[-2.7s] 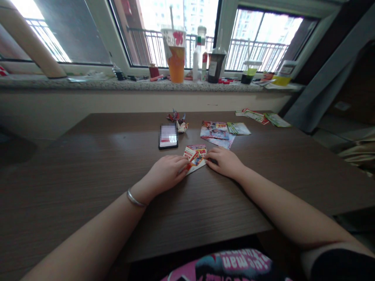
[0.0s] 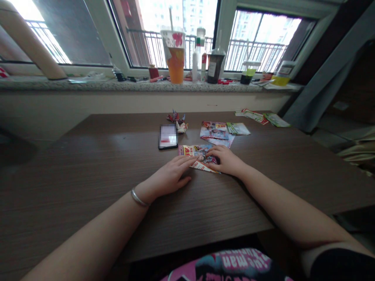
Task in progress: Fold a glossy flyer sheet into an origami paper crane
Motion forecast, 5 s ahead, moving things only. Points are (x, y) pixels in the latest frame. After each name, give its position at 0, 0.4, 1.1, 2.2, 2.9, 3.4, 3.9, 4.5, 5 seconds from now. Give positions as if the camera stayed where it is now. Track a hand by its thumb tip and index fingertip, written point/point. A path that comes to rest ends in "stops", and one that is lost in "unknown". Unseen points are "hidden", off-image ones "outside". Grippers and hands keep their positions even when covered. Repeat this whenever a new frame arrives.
folded colorful flyer sheet: (200, 158) (200, 158) (200, 158) (198, 161) (195, 162) stops
left hand: (189, 178)/(199, 162) (187, 172)/(188, 151) (181, 153)/(187, 159) (190, 177)/(194, 166) (192, 180)/(201, 168) (194, 183)/(205, 175) (195, 185)/(206, 176) (190, 178)/(202, 172) (191, 179)/(199, 167)
right hand: (207, 165)/(205, 158) (208, 164)/(205, 157) (208, 164)/(205, 157) (208, 180)/(200, 158) (211, 169)/(206, 159) (210, 164)/(206, 158) (208, 160)/(207, 156) (206, 160)/(208, 159) (209, 156)/(208, 157)

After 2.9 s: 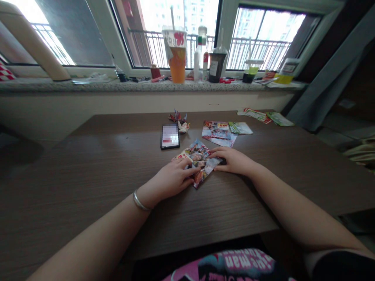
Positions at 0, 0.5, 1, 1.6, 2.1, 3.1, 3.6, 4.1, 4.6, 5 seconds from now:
left hand: (195, 179)/(204, 168) (197, 183)/(208, 175) (198, 185)/(209, 175) (192, 178)/(204, 172) (194, 178)/(201, 166) (193, 175)/(190, 147) (196, 186)/(194, 148) (196, 175)/(193, 146) (194, 170)/(195, 147) (194, 166)/(195, 158)
right hand: (214, 169)/(208, 158) (213, 164)/(209, 157) (211, 160)/(209, 156) (209, 160)/(211, 159) (211, 156)/(211, 157) (209, 160)/(210, 159) (209, 158)/(211, 159) (204, 162)/(204, 161) (204, 161)/(202, 161) (203, 162)/(200, 159)

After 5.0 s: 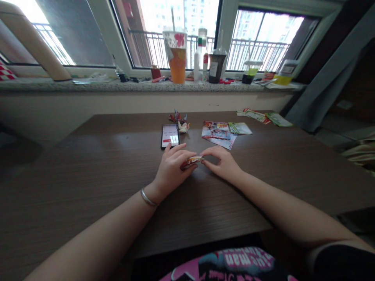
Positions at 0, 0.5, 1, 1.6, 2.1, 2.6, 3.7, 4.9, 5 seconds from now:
left hand: (194, 164)/(196, 157) (197, 162)/(195, 160) (197, 164)/(197, 158) (195, 164)/(199, 159) (196, 164)/(199, 160) (195, 164)/(195, 162) (194, 162)/(196, 162) (194, 166)/(195, 166) (195, 165)/(194, 167)

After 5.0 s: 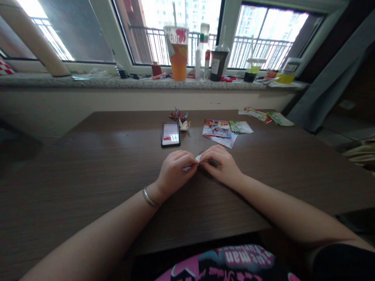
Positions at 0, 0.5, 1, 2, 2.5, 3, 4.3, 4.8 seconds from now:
left hand: (197, 164)/(196, 165) (197, 164)/(195, 168) (196, 164)/(194, 168) (196, 164)/(194, 168) (190, 161)/(188, 163) (184, 157)/(185, 156) (190, 162)/(193, 156) (186, 156)/(188, 155)
right hand: (202, 163)/(201, 163) (204, 164)/(202, 164) (206, 164)/(204, 165) (207, 161)/(206, 162) (208, 163)/(207, 166) (209, 164)/(209, 167) (207, 160)/(202, 149) (209, 161)/(202, 154)

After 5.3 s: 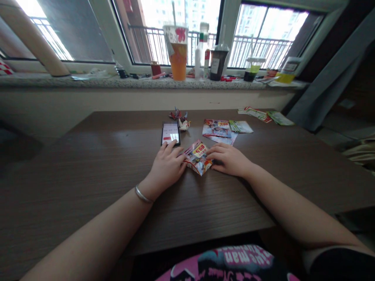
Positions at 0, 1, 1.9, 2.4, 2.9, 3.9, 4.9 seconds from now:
left hand: (188, 163)/(188, 159) (196, 173)/(199, 172) (197, 175)/(204, 171) (197, 174)/(204, 172) (196, 174)/(202, 169) (195, 174)/(200, 156) (198, 177)/(197, 145)
right hand: (211, 167)/(204, 161) (209, 160)/(209, 159) (210, 155)/(209, 153) (210, 154)/(210, 149) (211, 152)/(213, 154) (209, 160)/(211, 157) (206, 156)/(212, 156)

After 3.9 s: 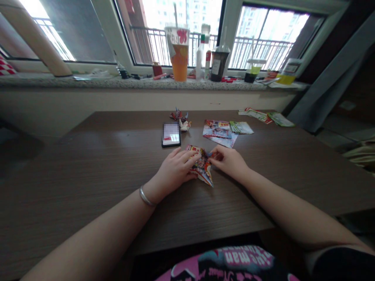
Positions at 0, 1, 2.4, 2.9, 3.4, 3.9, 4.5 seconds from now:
folded colorful flyer sheet: (201, 163) (200, 161) (201, 160) (197, 161) (194, 160) (194, 158) (196, 156)
left hand: (196, 175)/(201, 157) (198, 177)/(199, 145) (201, 176)/(201, 146) (197, 170)/(196, 141) (197, 165)/(193, 139) (199, 163)/(195, 145) (193, 165)/(196, 144)
right hand: (210, 160)/(212, 158) (207, 156)/(213, 157) (205, 157)/(211, 151) (205, 159)/(207, 157) (202, 163)/(201, 158) (201, 162)/(199, 160) (205, 158)/(202, 155)

